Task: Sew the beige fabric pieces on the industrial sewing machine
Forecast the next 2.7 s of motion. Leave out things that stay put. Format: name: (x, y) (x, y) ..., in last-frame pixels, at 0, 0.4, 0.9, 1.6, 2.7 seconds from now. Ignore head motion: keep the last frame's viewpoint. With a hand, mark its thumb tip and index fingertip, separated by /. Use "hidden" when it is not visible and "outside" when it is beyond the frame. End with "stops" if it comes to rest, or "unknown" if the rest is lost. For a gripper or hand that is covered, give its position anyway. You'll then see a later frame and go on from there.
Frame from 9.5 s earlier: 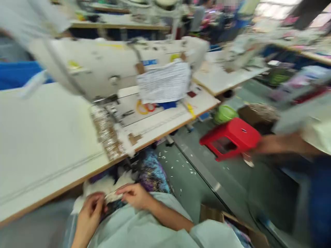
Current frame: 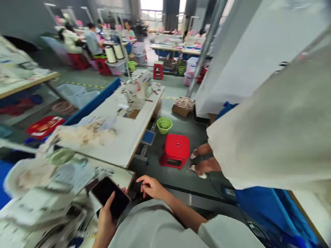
black smartphone: (110, 198) (88, 186) (95, 179) (102, 176) (100, 177)
black charging cable: (136, 192) (111, 192) (112, 185) (115, 184) (112, 191)
left hand: (112, 192)/(116, 187) (80, 181)/(95, 174) (87, 176)/(100, 168) (96, 171)/(107, 168) (93, 172)/(108, 169)
right hand: (139, 187)/(135, 183) (111, 193)/(110, 190) (110, 193)/(112, 195) (105, 193)/(109, 201) (106, 187)/(111, 193)

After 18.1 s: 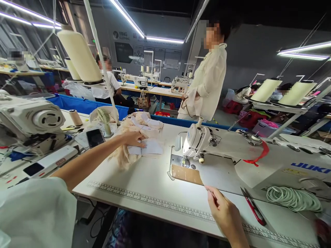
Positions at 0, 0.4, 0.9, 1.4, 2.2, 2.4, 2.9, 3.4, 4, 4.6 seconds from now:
beige fabric bundle with paper label: (136, 149) (133, 155) (131, 170) (131, 171) (129, 171) (129, 171) (129, 172) (128, 169) (128, 173) (125, 174)
left hand: (144, 147)/(141, 142) (143, 155)/(143, 147) (139, 174)/(148, 162) (139, 177)/(152, 165) (135, 174)/(141, 162) (139, 173)/(146, 163) (147, 159)/(144, 160) unknown
right hand: (209, 192)/(205, 188) (209, 192)/(205, 189) (147, 183)/(147, 164) (145, 181)/(145, 168) (147, 180)/(146, 167) (147, 180)/(148, 167) (148, 180)/(148, 169) (147, 179)/(148, 170) (149, 178)/(147, 168) (140, 178)/(142, 165)

